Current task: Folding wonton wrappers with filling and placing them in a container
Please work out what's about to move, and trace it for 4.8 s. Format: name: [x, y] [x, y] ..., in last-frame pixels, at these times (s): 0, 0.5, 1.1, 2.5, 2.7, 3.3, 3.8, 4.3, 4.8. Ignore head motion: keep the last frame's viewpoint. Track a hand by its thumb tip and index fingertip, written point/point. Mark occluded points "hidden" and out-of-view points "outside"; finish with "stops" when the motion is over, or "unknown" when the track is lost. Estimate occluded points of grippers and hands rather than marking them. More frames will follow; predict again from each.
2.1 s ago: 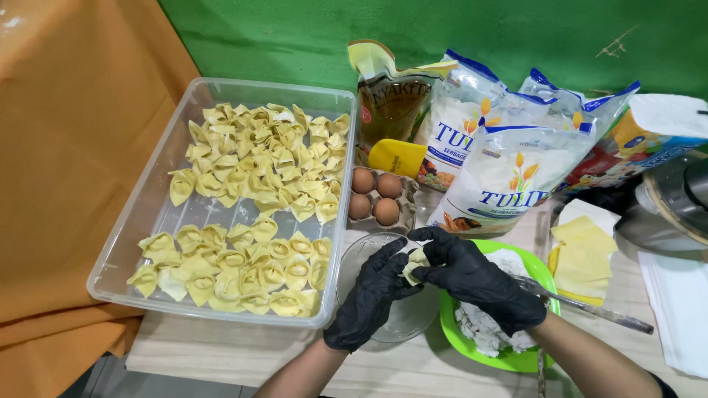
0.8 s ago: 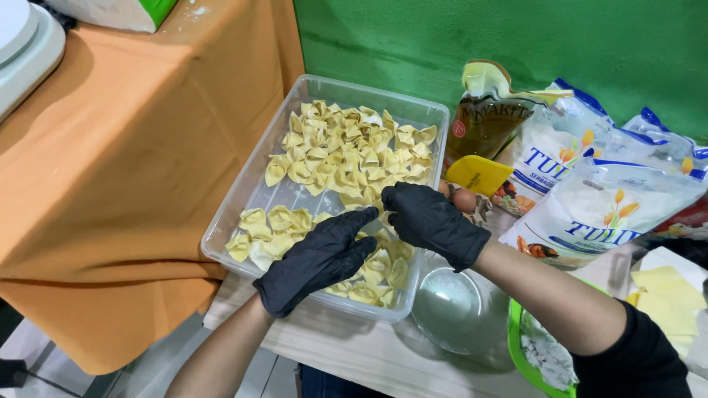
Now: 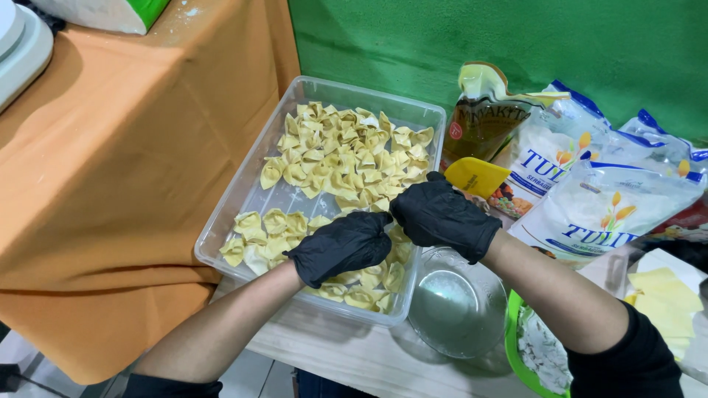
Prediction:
folded yellow wonton: [394, 228] [398, 230] [416, 235] stops
yellow wonton wrapper: hidden hidden hidden [612, 327] [577, 299] [556, 290] [546, 279] [518, 261] [507, 258]
yellow wonton wrapper: hidden hidden hidden [622, 325] [585, 296] [562, 294] [553, 281] [559, 263] [609, 262]
left hand: [396, 241]/[390, 210] [410, 226]/[405, 202] [517, 336]/[521, 284] [584, 323]/[585, 288] [569, 305]/[574, 280] [557, 291]/[561, 287] [555, 326]/[553, 295] [498, 270]/[484, 251] [480, 251]/[475, 234]
right hand: [410, 219]/[410, 216] [412, 215]/[419, 220] [579, 291]/[596, 281] [618, 324]/[616, 294] [595, 290]/[617, 268] [565, 298]/[579, 279] [543, 299]/[559, 273] [566, 273]/[573, 262] [651, 277]/[656, 262]

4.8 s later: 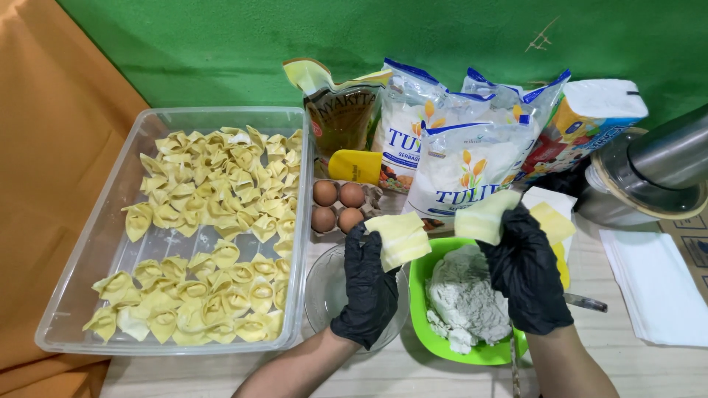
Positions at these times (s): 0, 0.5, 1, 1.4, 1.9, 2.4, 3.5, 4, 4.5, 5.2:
yellow wonton wrapper: [399, 239] [437, 267] [441, 281] [440, 266] [458, 317] [441, 307] [449, 315] [446, 312] [446, 313] [441, 289]
yellow wonton wrapper: [485, 217] [438, 247] [499, 260] [543, 220] stops
metal fork: [573, 300] [573, 300] [573, 300] [573, 300] [573, 300] [500, 275] [523, 247] [512, 261] [532, 253] [514, 253]
left hand: [372, 240]/[367, 224] [432, 268]/[438, 241] [439, 287]/[444, 248] [416, 286]/[438, 267] [424, 348]/[430, 242] [440, 305]/[449, 286] [445, 317]/[445, 287] [443, 315]/[443, 286] [443, 314]/[443, 287] [439, 313]/[430, 275]
right hand: [519, 222]/[522, 205] [462, 249]/[465, 225] [518, 255]/[514, 228] [582, 213]/[580, 212] [484, 333]/[479, 307] [513, 279]/[508, 263] [542, 227]/[545, 251] [517, 253]/[533, 263] [502, 257]/[516, 268] [462, 272]/[497, 272]

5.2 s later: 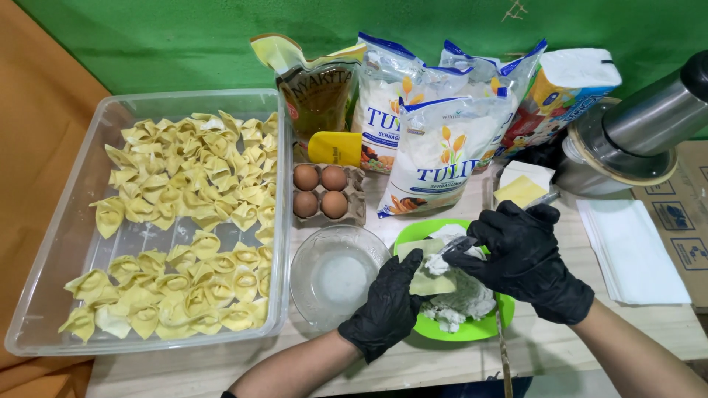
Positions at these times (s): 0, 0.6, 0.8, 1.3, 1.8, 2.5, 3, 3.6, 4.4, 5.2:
yellow wonton wrapper: [427, 269] [427, 268] [421, 261] [415, 257] [414, 255] [427, 274] [429, 274] [434, 277] [422, 266] [421, 283]
metal fork: [494, 229] [496, 227] [495, 227] [517, 237] [521, 222] [509, 229] [497, 233] [502, 233] [517, 244] [505, 242]
left hand: [426, 292]/[416, 255] [427, 256]/[440, 241] [421, 254]/[426, 236] [435, 270]/[426, 239] [427, 261]/[421, 237] [433, 275]/[434, 256] [423, 297]/[415, 261] [440, 268]/[452, 258] [414, 284]/[405, 254] [414, 285]/[410, 252]
right hand: [446, 251]/[480, 248] [430, 252]/[484, 240] [433, 239]/[480, 244] [460, 237]/[474, 259] [489, 218]/[510, 240] [472, 231]/[496, 244] [439, 255]/[486, 250] [438, 253]/[489, 253] [508, 228]/[497, 242] [413, 277]/[414, 253]

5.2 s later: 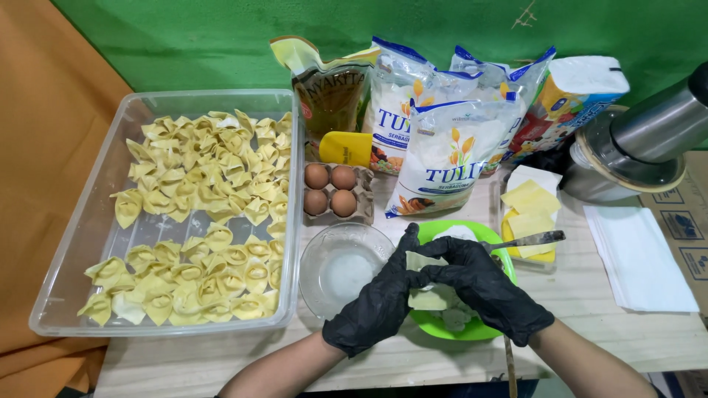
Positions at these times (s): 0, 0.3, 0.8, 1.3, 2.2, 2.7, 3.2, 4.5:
yellow wonton wrapper: [427, 281] [411, 275] [398, 275] [395, 269] [346, 238] [359, 245] [378, 266] [380, 269]
left hand: [420, 283]/[417, 250] [413, 288]/[419, 268] [398, 294]/[388, 260] [396, 266]/[406, 255] [345, 222]/[340, 223] [356, 262]/[355, 223] [371, 282]/[372, 241] [362, 252]/[382, 233]
right hand: [419, 275]/[421, 252] [421, 258]/[417, 239] [423, 287]/[396, 275] [427, 269]/[402, 252] [392, 264]/[385, 260] [403, 258]/[381, 248] [424, 234]/[398, 227] [428, 247]/[401, 244]

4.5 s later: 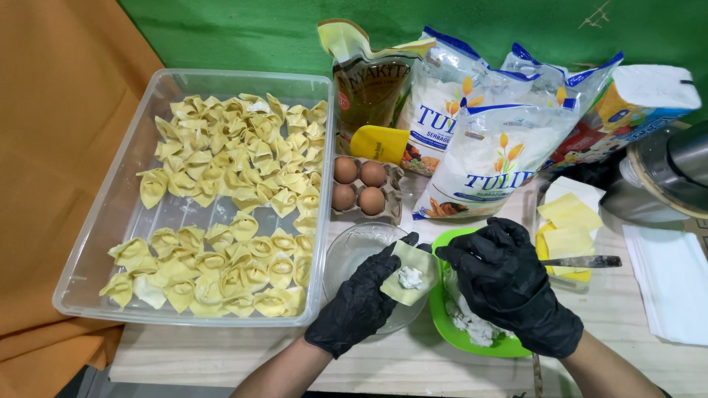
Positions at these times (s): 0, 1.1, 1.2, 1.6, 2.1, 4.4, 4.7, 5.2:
yellow wonton wrapper: [409, 274] [381, 251] [378, 250] [382, 253] [386, 256] [383, 248] [378, 248] [380, 253]
left hand: [393, 255]/[413, 236] [366, 246]/[372, 221] [368, 249]/[371, 224] [360, 241]/[375, 222] [383, 261]/[382, 232] [399, 279]/[383, 233] [400, 258]/[388, 229] [397, 260]/[389, 237]
right hand: [468, 259]/[439, 252] [424, 263]/[416, 260] [417, 265]/[408, 265] [432, 267]/[425, 269] [444, 243]/[414, 232] [407, 264]/[404, 249] [401, 255]/[405, 236] [402, 252]/[407, 228]

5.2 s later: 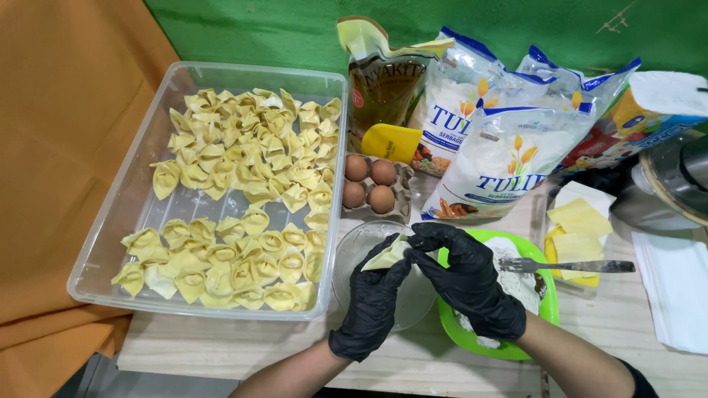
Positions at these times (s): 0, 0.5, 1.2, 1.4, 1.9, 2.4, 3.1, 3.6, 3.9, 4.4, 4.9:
yellow wonton wrapper: [389, 253] [391, 258] [395, 255] [404, 257] [414, 260] [416, 259] [401, 255] [395, 258] [397, 256] [406, 260] [421, 274]
left hand: [407, 261]/[399, 238] [406, 263]/[404, 243] [402, 262]/[396, 242] [386, 252]/[396, 242] [402, 268]/[386, 229] [416, 271]/[415, 253] [410, 266]/[406, 244] [406, 262]/[404, 250] [402, 260]/[404, 248] [398, 257]/[404, 250] [429, 289]/[426, 254]
right hand: [412, 253]/[418, 229] [411, 255]/[421, 225] [416, 253]/[420, 224] [418, 250]/[422, 220] [434, 256]/[431, 216] [431, 260]/[424, 215] [422, 258]/[421, 222] [423, 253]/[424, 222] [424, 250]/[427, 220] [427, 246]/[425, 217] [436, 257]/[423, 235]

